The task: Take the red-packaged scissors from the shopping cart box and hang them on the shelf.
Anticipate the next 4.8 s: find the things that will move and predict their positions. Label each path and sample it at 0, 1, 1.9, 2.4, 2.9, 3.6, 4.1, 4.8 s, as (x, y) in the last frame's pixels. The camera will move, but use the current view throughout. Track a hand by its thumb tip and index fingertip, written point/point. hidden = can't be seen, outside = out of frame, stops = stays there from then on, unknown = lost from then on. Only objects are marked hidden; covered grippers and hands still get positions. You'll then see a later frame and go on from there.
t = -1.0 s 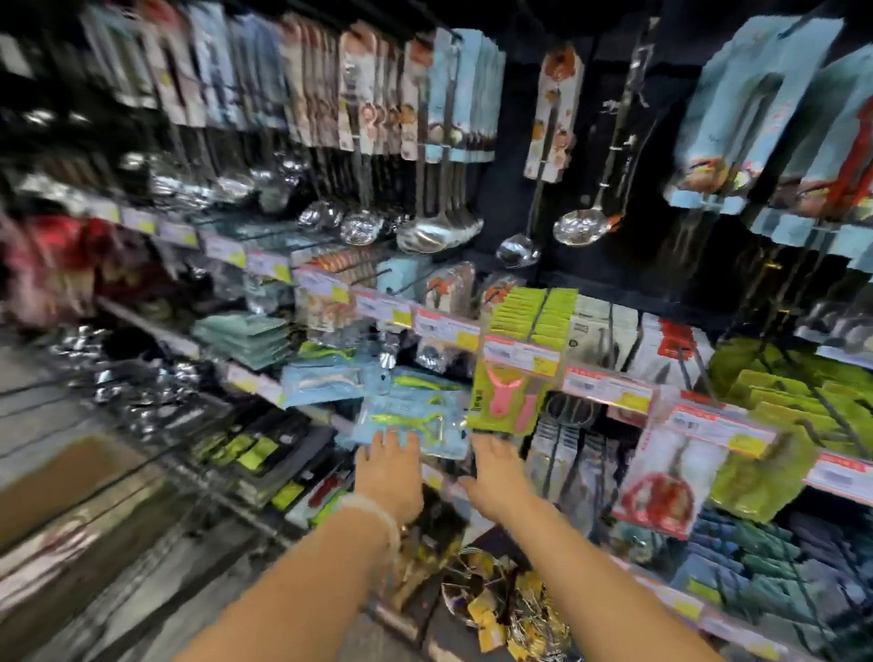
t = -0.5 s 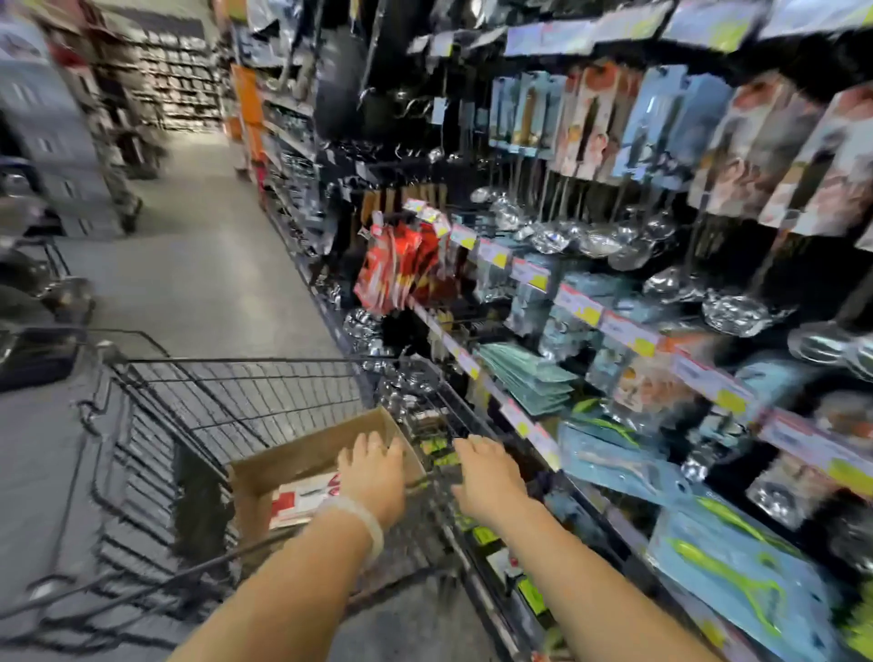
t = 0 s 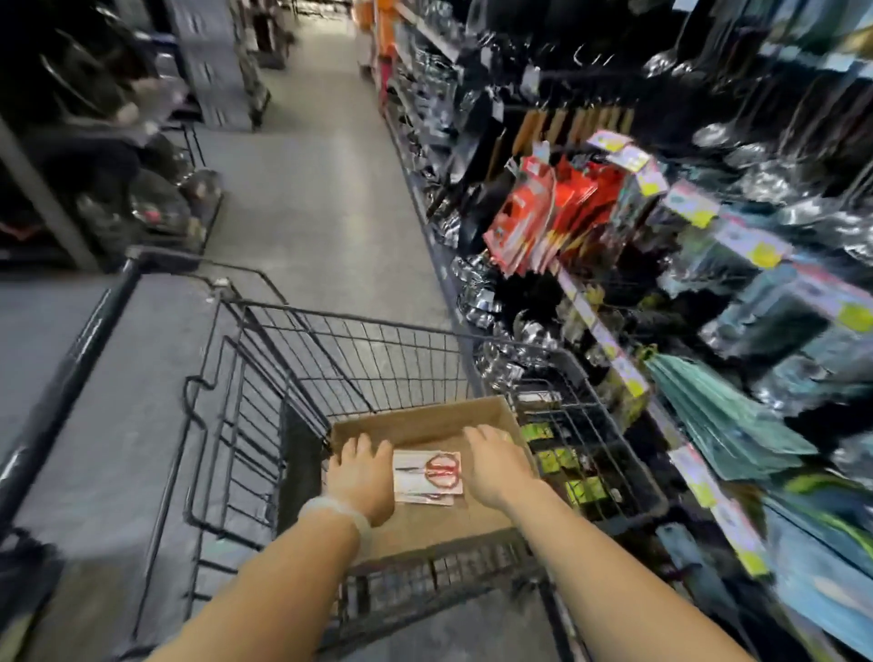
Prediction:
red-handled scissors pack: (427, 472) (427, 472) (373, 499) (404, 441) (633, 508) outside hidden outside
red-handled scissors pack: (426, 497) (426, 497) (416, 486) (465, 424) (774, 582) hidden hidden hidden
left hand: (387, 478)/(388, 435) (400, 492)/(382, 488) (381, 484)/(364, 494) (417, 443)/(403, 433) (672, 554)/(663, 544) unknown
right hand: (461, 469)/(464, 424) (430, 482)/(431, 456) (423, 490)/(422, 465) (466, 450)/(472, 430) (747, 605)/(789, 590) unknown

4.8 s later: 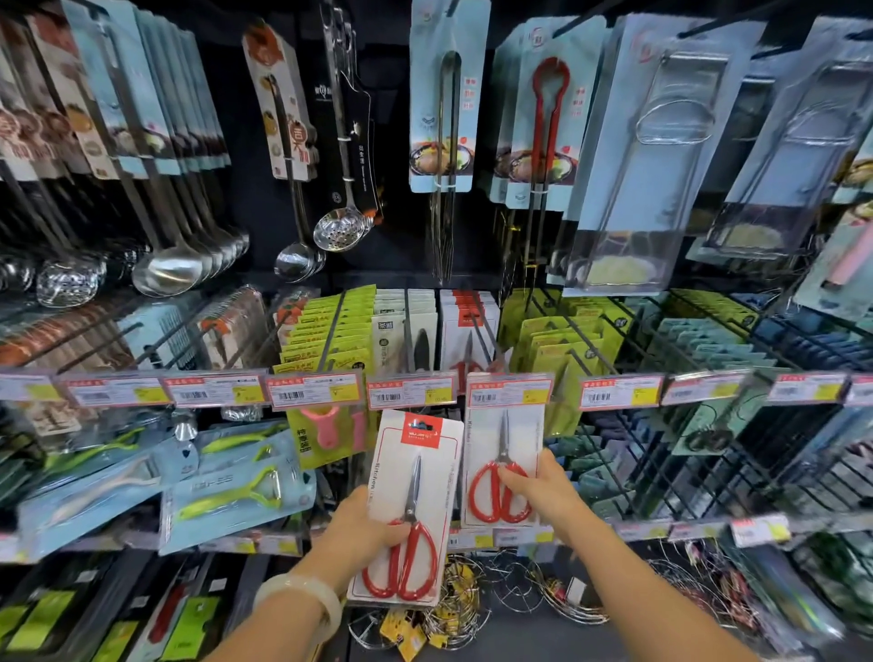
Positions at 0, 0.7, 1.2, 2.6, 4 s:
red-handled scissors pack: (411, 506) (450, 501) (496, 450) (489, 457) (500, 464)
red-handled scissors pack: (502, 453) (476, 358) stops
left hand: (409, 532)/(397, 500) (447, 518)/(436, 495) (473, 458)/(472, 449) (468, 435)/(477, 448) (482, 412)/(482, 428)
right hand: (496, 466)/(511, 459) (469, 493)/(466, 483) (518, 438)/(511, 431) (513, 434)/(509, 433) (513, 416)/(508, 434)

